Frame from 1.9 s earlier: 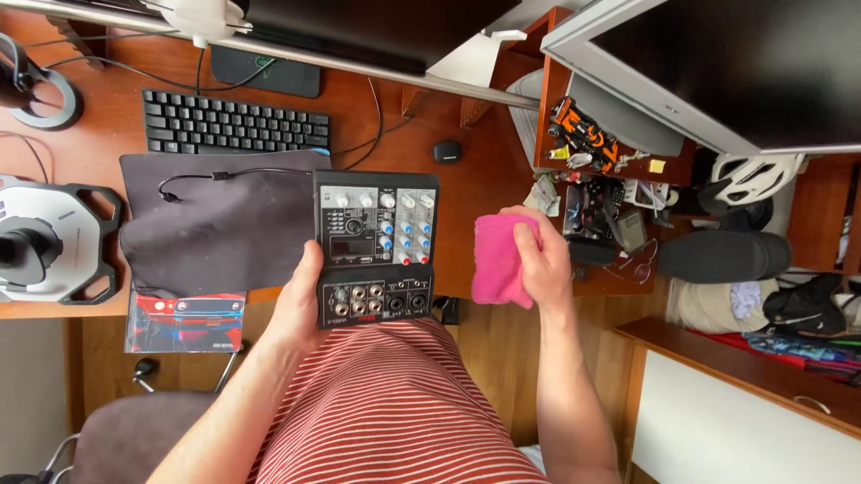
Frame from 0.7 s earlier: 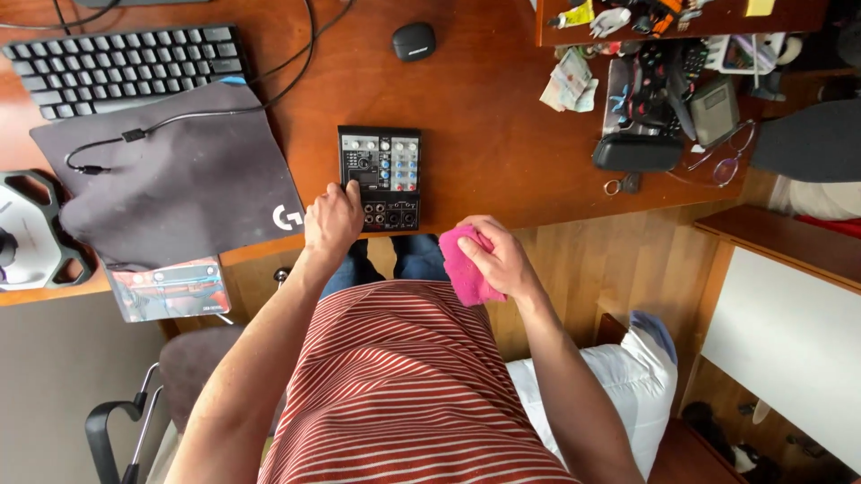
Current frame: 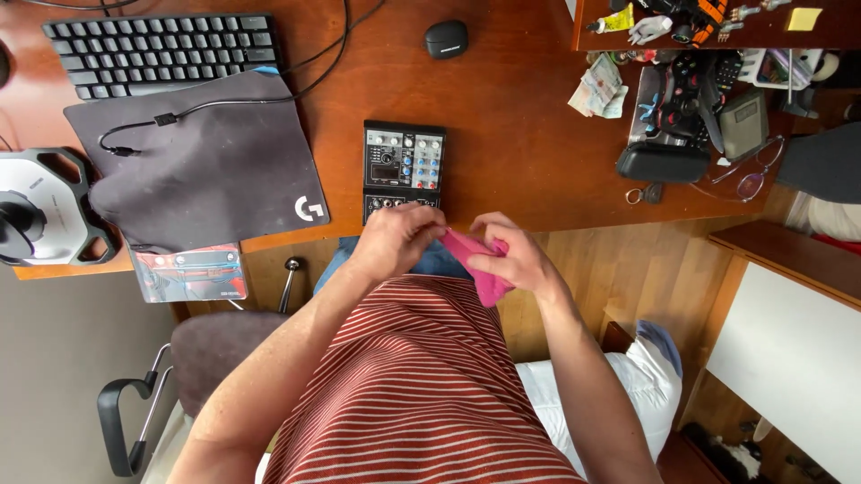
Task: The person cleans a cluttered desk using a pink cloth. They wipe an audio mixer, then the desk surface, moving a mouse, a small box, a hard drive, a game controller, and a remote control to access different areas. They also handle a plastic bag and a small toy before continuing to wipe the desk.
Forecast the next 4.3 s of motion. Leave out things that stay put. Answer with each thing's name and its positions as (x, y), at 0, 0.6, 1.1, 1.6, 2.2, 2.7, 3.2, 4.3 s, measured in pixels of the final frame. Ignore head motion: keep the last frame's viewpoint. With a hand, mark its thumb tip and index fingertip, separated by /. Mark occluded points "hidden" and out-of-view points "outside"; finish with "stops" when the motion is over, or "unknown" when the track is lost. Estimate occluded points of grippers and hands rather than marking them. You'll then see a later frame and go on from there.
small black audio mixer: (404, 172) (397, 162) (395, 159) (390, 167) (400, 155) (405, 167) stops
pink cloth: (482, 263) (457, 186) (442, 169) (413, 170) (347, 172) (434, 246) (447, 201) (442, 195)
left hand: (445, 226)/(445, 223) (429, 191)/(428, 187) (409, 185)/(404, 184) (376, 196)/(361, 173) (378, 200)/(365, 172) (406, 232)/(410, 231) (428, 190)/(422, 187) (412, 174)/(409, 182)
right hand: (466, 262)/(491, 252) (453, 183)/(447, 175) (441, 167)/(441, 169) (413, 173)/(415, 165) (343, 174)/(346, 160) (422, 240)/(416, 234) (435, 191)/(427, 178) (429, 190)/(432, 176)

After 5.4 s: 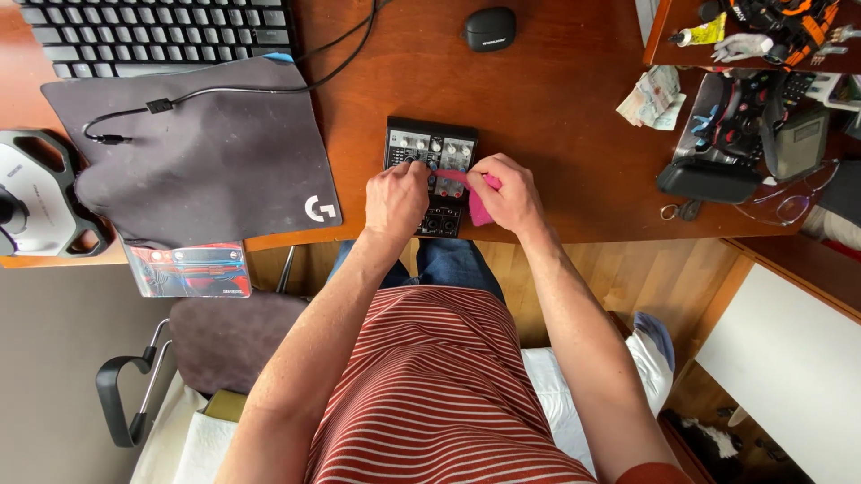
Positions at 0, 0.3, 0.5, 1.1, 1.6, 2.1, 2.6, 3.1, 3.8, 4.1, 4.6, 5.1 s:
pink cloth: (478, 192) (470, 179) (472, 179) (461, 175) (484, 172) (498, 171) (519, 191) (528, 193) (479, 200) (465, 216) (458, 180) (501, 199)
left hand: (422, 172)/(418, 180) (424, 170)/(416, 177) (423, 169)/(416, 175) (427, 169)/(409, 156) (417, 182)/(400, 172) (419, 179)/(403, 173) (419, 177)/(406, 172) (418, 178)/(407, 172) (417, 178)/(405, 175) (418, 179)/(407, 174) (417, 179)/(406, 175) (416, 187)/(390, 185)
right hand: (471, 175)/(471, 177) (469, 176)/(472, 173) (470, 176)/(473, 174) (468, 182)/(450, 180) (455, 188)/(442, 176) (459, 183)/(446, 178) (467, 193)/(453, 178) (473, 191)/(459, 183) (456, 212)/(445, 194) (457, 205)/(446, 194) (456, 187)/(450, 169) (508, 167)/(504, 154)

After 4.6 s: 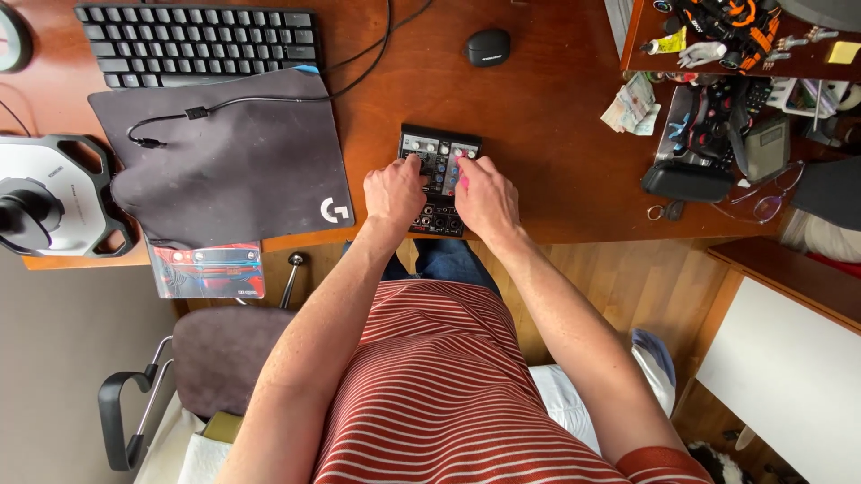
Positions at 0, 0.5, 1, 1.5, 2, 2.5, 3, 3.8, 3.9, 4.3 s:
small black audio mixer: (437, 179) (437, 181) (432, 185) (422, 165) (417, 161) (417, 165) (393, 194) (380, 182) stops
pink cloth: (463, 176) (503, 192) (498, 203) (479, 280) (554, 169) (530, 152) (585, 209) (586, 219) (589, 217) (664, 197)
black oblong hard case: (686, 183) (686, 183) (686, 183) (686, 183) (686, 183) (686, 183) (686, 183) (710, 183) (714, 186) (524, 183)
left hand: (425, 179)/(414, 176) (425, 185)/(401, 182) (422, 240)/(410, 229) (415, 163)/(384, 115) (402, 177)/(390, 108) (438, 117)/(397, 101) (436, 175)/(431, 147) (696, 192)/(741, 173) (708, 190)/(749, 175) (540, 219)/(522, 172)
right hand: (462, 181)/(456, 167) (508, 162)/(504, 151) (491, 175)/(477, 136) (469, 258)/(454, 231) (532, 169)/(544, 143) (504, 157)/(507, 133) (570, 204)/(590, 191) (625, 231)/(627, 224) (632, 227)/(633, 218) (650, 202)/(655, 183)

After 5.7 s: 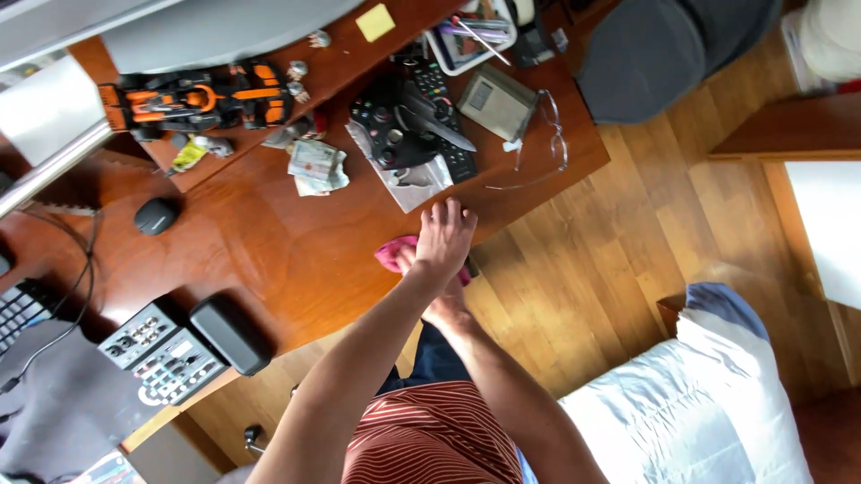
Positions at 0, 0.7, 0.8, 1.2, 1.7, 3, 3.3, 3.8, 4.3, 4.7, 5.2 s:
pink cloth: (404, 255) (357, 274) (327, 293) (296, 291) (263, 309) (324, 293) stops
key ring with dark fob: (464, 215) (249, 301) (249, 300) (213, 281) hidden (186, 286) stops
bunch of folded banknotes: (318, 167) (318, 167) (318, 167) (318, 167) (318, 167) (318, 167) (320, 205) (237, 296) (199, 360) (161, 359) (166, 333)
left hand: (461, 225)/(466, 216) (256, 308)/(235, 308) (253, 307)/(231, 309) (221, 286)/(197, 290) (204, 272)/(164, 264) (212, 277)/(199, 270) (228, 329)/(223, 317) (172, 340)/(171, 328) (152, 378)/(158, 364) (139, 363)/(148, 367) (129, 346)/(130, 333)
right hand: (431, 256)/(433, 224) (346, 282)/(338, 265) (321, 307)/(310, 287) (296, 305)/(277, 287) (262, 324)/(241, 311) (308, 246)/(297, 235) (322, 205)/(307, 200) (222, 314)/(219, 299) (181, 373)/(121, 349) (77, 388)/(90, 341) (164, 354)/(155, 316)

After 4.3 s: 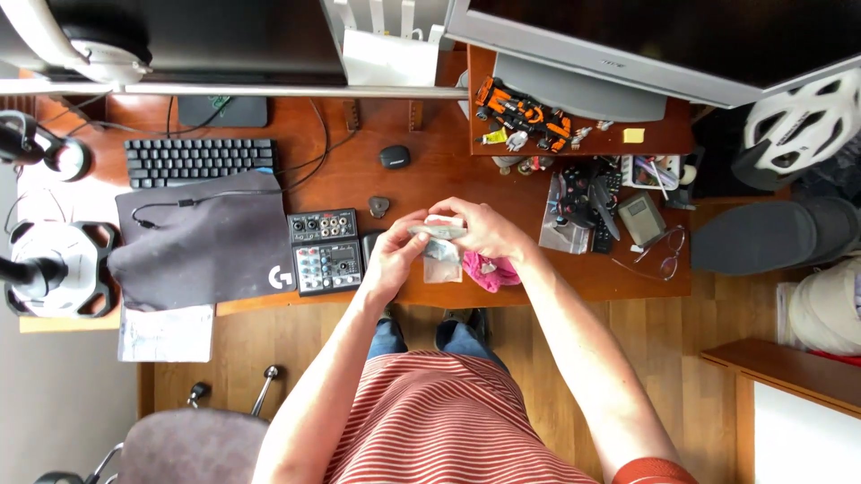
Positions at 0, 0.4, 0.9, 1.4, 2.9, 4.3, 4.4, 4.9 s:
bunch of folded banknotes: (441, 246) (433, 229) (418, 217) (426, 238) (422, 223) (357, 165) (354, 151) (379, 132)
small black earbud case: (394, 157) (394, 157) (394, 157) (394, 157) (394, 157) (394, 157) (386, 158) (399, 136)
left hand: (428, 236)/(432, 230) (427, 221)/(428, 228) (410, 210)/(412, 203) (408, 227)/(412, 228) (406, 211)/(409, 206) (348, 174)/(347, 173) (342, 163)/(338, 155) (367, 142)/(364, 137)
right hand: (446, 244)/(426, 206) (453, 205)/(428, 188) (433, 228)/(442, 201) (429, 229)/(437, 207) (421, 253)/(423, 195) (364, 165)/(369, 159) (375, 154)/(378, 142) (389, 144)/(401, 130)

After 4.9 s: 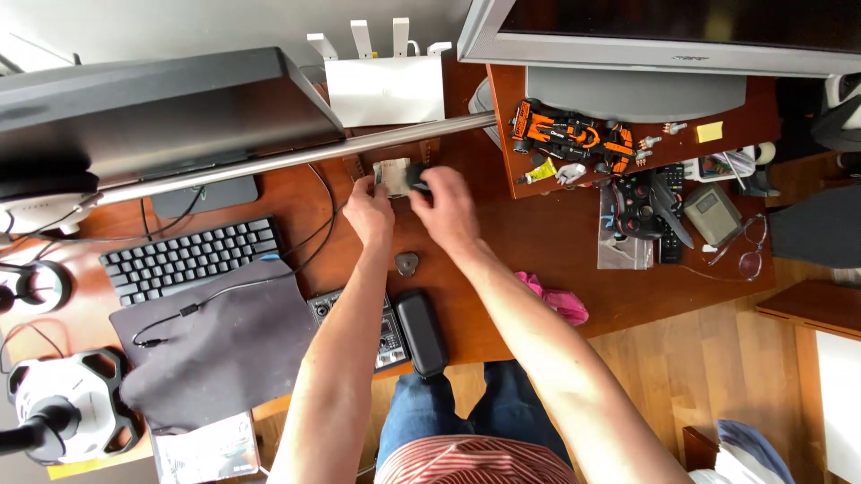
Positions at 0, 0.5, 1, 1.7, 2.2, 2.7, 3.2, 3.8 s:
pink cloth: (553, 300) (553, 300) (537, 292) (549, 294) (544, 294) (546, 294) (554, 293) (557, 293)
small coins: (546, 188) (546, 188) (546, 188) (499, 200) (372, 199) hidden hidden hidden
dark gray bottle: (576, 180) (576, 180) (576, 180) (576, 180) (576, 180) (576, 180) (576, 180) (524, 196)
left hand: (380, 188)/(375, 181) (383, 217)/(371, 204) (550, 213)/(537, 209) (509, 211)/(505, 209) (389, 202)/(374, 199) (400, 201)/(392, 195) (562, 192)/(558, 180) (494, 212)/(495, 216)
right hand: (410, 192)/(421, 174) (444, 247)/(441, 251) (537, 300)/(533, 284) (553, 301)/(549, 288) (549, 300)/(546, 287) (551, 297)/(549, 285) (561, 298)/(559, 284) (566, 297)/(561, 285)

